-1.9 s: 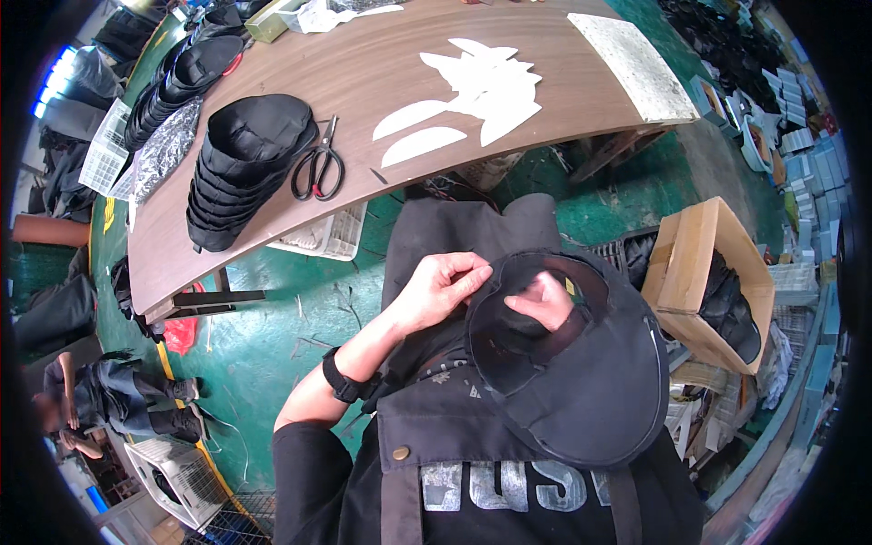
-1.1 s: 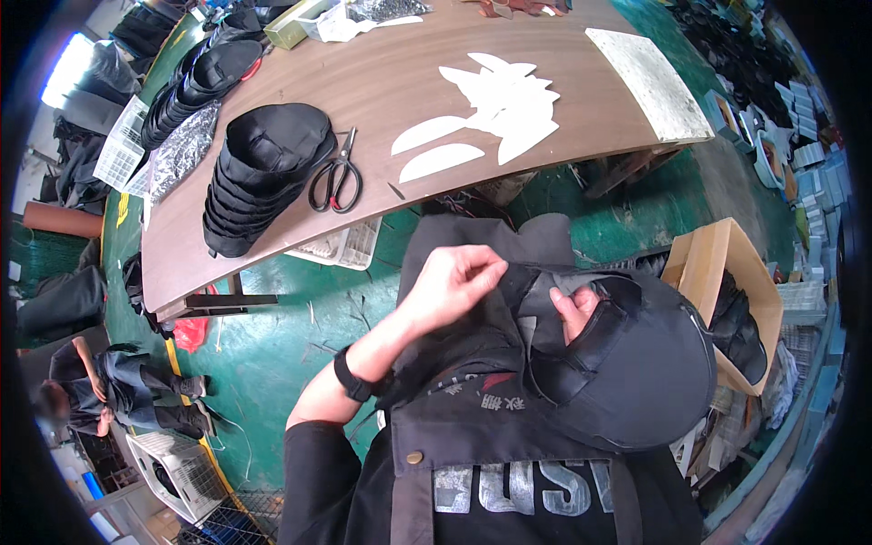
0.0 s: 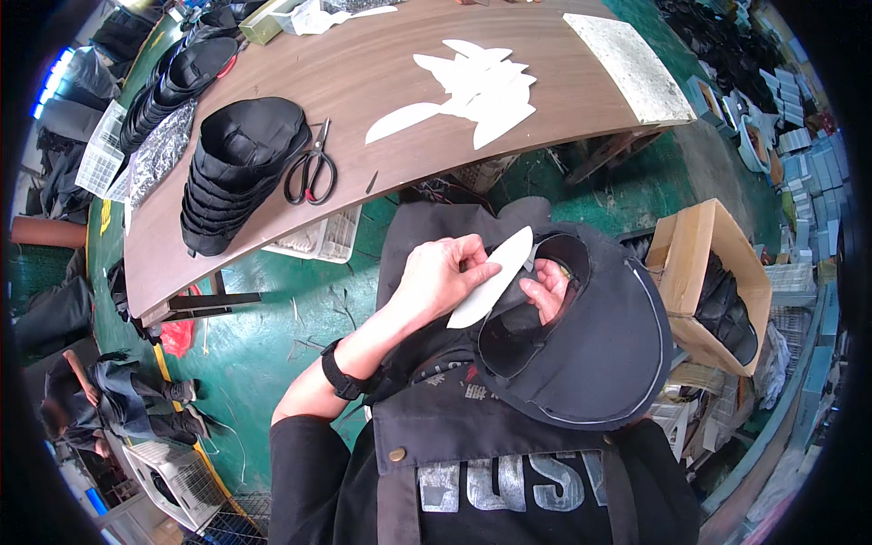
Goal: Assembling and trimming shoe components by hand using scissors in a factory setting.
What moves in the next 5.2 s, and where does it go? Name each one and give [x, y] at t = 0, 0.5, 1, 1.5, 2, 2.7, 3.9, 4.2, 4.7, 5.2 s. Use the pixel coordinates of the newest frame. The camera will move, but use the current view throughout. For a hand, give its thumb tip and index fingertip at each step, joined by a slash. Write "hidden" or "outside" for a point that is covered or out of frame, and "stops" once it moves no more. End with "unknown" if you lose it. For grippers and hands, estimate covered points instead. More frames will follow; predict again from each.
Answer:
black shoe upper: [575, 327] [577, 324] [567, 340] [552, 361] [550, 341] [547, 232] [265, 122] stops
stack of black shoe uppers: hidden hidden hidden hidden hidden hidden [715, 306] [714, 300] [715, 298] [732, 293]
left hand: [494, 270]/[475, 269] [491, 269]/[477, 269] [497, 275]/[472, 277] [481, 301]/[470, 289] [486, 289]/[465, 286] [486, 306]/[486, 295] [279, 162]/[275, 136] [348, 203]/[356, 176] [394, 231]/[407, 207] [387, 242]/[399, 219]
right hand: [521, 282]/[521, 262] [519, 287]/[517, 267] [516, 294]/[506, 281] [509, 310]/[496, 318] [506, 320]/[494, 311] [529, 257]/[525, 240] [703, 282]/[710, 296] [676, 281]/[699, 283] [681, 286]/[695, 294] [737, 285]/[739, 278]

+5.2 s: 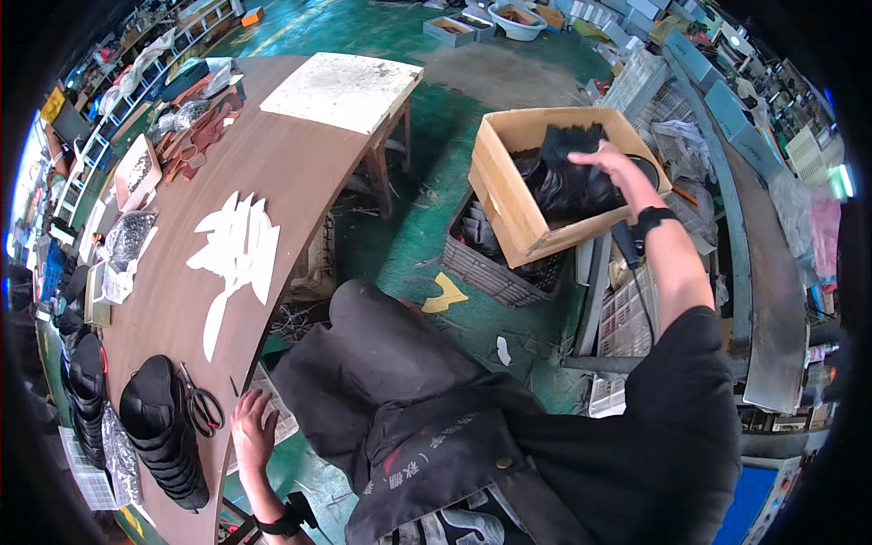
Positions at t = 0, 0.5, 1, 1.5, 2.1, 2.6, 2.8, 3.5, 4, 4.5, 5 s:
white crescent insert: [214, 326] [214, 326] [214, 326] [214, 326] [214, 326] [214, 326] [214, 326] [214, 326] [214, 326] [258, 341] [329, 404]
stack of black shoe uppers: [572, 170] [413, 278] [373, 361] [354, 378] [254, 425] stops
black shoe upper: hidden hidden hidden [392, 349] [377, 342] [438, 402] [445, 428] [434, 424] [430, 391] [442, 372] [442, 387]
left hand: [275, 416]/[267, 395] [404, 364]/[339, 312] [323, 418]/[302, 399] [352, 400]/[318, 365] [336, 394]/[314, 374] [320, 411]/[318, 392] [327, 417]/[328, 401] [356, 411]/[352, 407] [273, 350]/[279, 339] [266, 362]/[252, 351] [334, 414]/[332, 412]
right hand: [572, 158]/[573, 147] [405, 347]/[431, 292] [364, 401]/[368, 389] [435, 304]/[441, 272] [447, 336]/[429, 260] [423, 346]/[407, 331] [385, 385]/[378, 388] [367, 406]/[353, 377] [373, 380]/[369, 361] [375, 372]/[371, 355] [374, 387]/[367, 372]

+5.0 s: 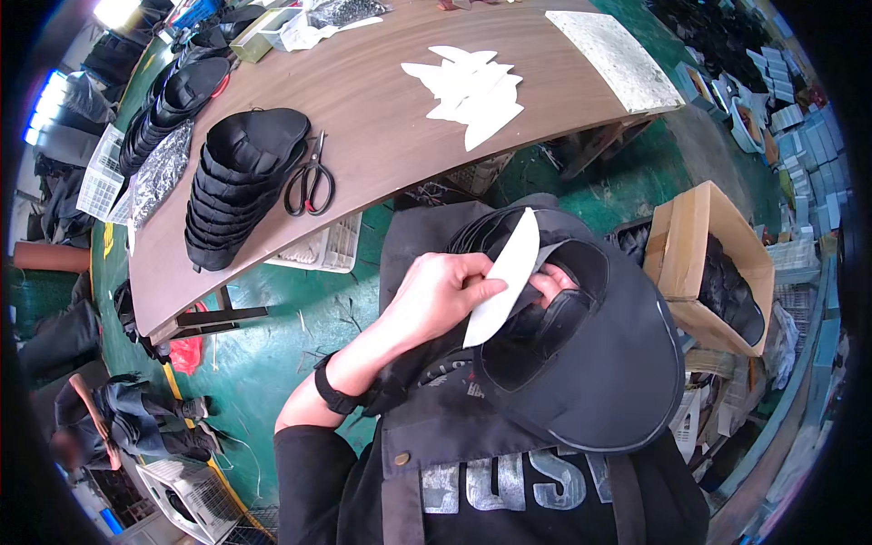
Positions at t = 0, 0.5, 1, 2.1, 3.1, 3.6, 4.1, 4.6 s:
white crescent insert: [504, 277] [492, 285] [497, 280] [489, 286] [499, 283] [504, 282] hidden hidden
black shoe upper: [579, 338] [574, 347] [577, 348] [556, 358] [575, 360] [608, 329] [560, 292] [546, 354]
left hand: [498, 288]/[489, 286] [481, 284]/[467, 283] [499, 278]/[485, 259] [498, 282]/[472, 280] [516, 279]/[499, 259] [490, 296]/[487, 249] [507, 273]/[496, 264] [463, 241]/[459, 234]
right hand: [528, 294]/[524, 278] [526, 298]/[523, 282] [527, 302]/[526, 288] [523, 304]/[522, 293] [523, 263]/[518, 247] [534, 245]/[525, 249] [549, 241]/[530, 236] [539, 242]/[520, 232]

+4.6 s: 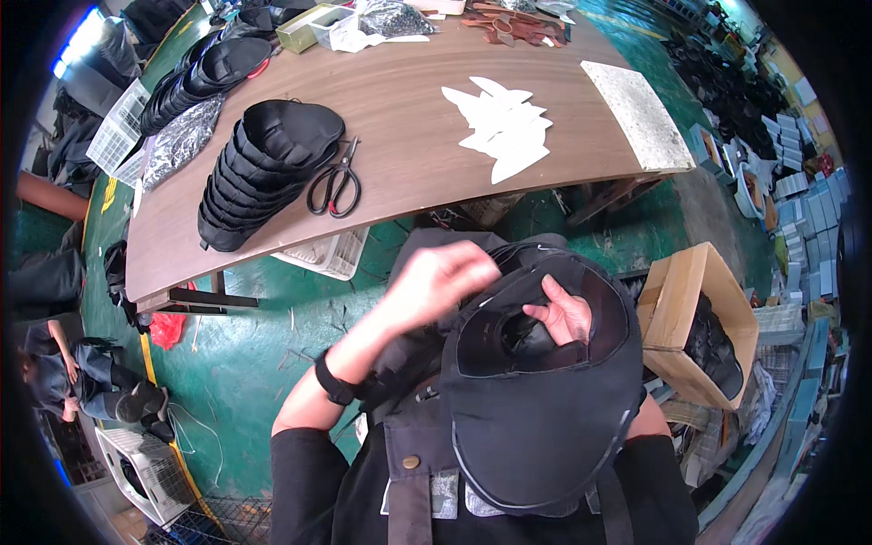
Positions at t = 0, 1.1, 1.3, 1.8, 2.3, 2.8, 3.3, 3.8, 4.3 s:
black shoe upper: [542, 381] [541, 372] [530, 377] [529, 377] [530, 381] [517, 390] [518, 397] [529, 399] [523, 404]
black-handled scissors: [337, 184] [460, 283] [464, 285] [460, 287] [460, 291] [462, 297] stops
left hand: [483, 267]/[478, 261] [427, 310]/[447, 268] [426, 314]/[444, 270] [420, 314]/[439, 274] [418, 319]/[438, 279] [423, 320]/[443, 284] [421, 320]/[442, 285] [419, 322]/[441, 286] [421, 322]/[450, 285]
right hand: [550, 279]/[533, 267] [576, 266]/[558, 258] [563, 274]/[548, 264] [564, 273]/[547, 263] [565, 276]/[543, 264] [545, 284]/[531, 272] [542, 287]/[519, 278] [555, 289]/[523, 279] [547, 294]/[503, 287]

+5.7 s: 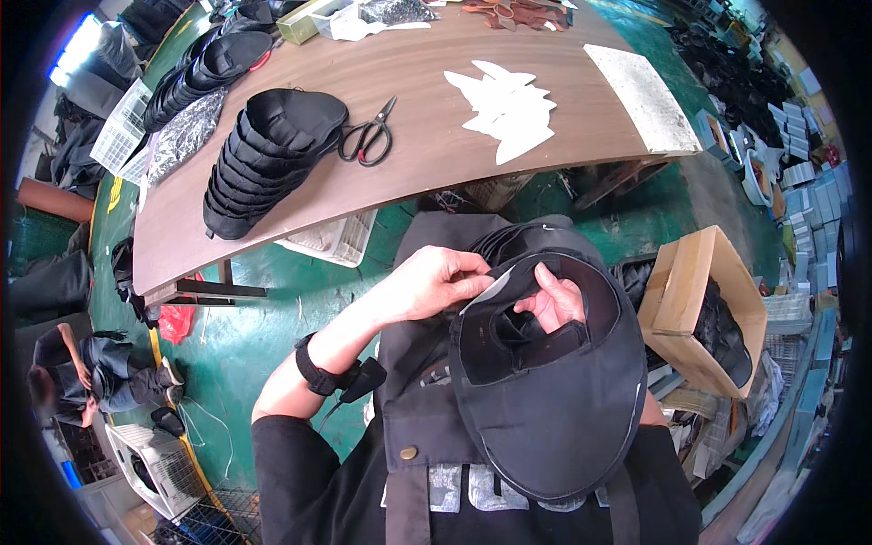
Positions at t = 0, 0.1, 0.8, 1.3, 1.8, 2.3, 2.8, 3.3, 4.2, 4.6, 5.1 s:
black shoe upper: [549, 375] [550, 373] [552, 380] [538, 356] [563, 350] [589, 333] [536, 342] [323, 318] [392, 313] [374, 304] [305, 297]
left hand: [490, 284]/[488, 282] [493, 286]/[489, 287] [482, 308]/[473, 298] [493, 312]/[476, 308] [500, 310]/[492, 298] [510, 334]/[498, 309] [432, 289]/[419, 271] [299, 272]/[273, 259] [276, 328]/[317, 314] [282, 327]/[297, 319] [295, 325]/[296, 303]
right hand: [541, 264]/[521, 261] [544, 266]/[524, 262] [510, 299]/[507, 281] [516, 295]/[516, 272] [533, 300]/[530, 256] [521, 298]/[513, 260] [515, 266]/[505, 250] [444, 251]/[432, 229] [368, 265]/[361, 256] [347, 205]/[318, 219] [269, 271]/[261, 267]

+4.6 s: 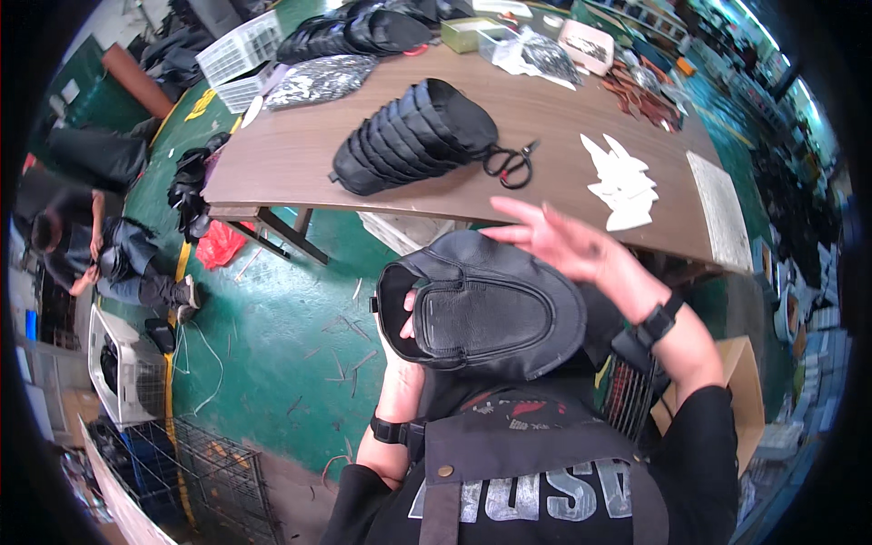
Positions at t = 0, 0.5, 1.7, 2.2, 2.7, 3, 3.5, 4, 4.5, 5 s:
black shoe upper: [480, 305] [417, 274] [418, 290] [433, 298] [422, 314] [419, 316] [444, 303] [461, 273] [490, 265] [566, 58]
left hand: [376, 293]/[402, 290] [375, 298]/[385, 278] [413, 305]/[429, 297] [426, 303]/[445, 301] unknown
right hand: [539, 209]/[491, 209] [427, 232]/[407, 227] [419, 258]/[402, 259] [442, 262]/[423, 265] [449, 283]/[430, 283] [445, 288]/[429, 282] [463, 276]/[439, 275] [533, 234]/[510, 236] [581, 215]/[567, 207] [652, 262]/[648, 254]

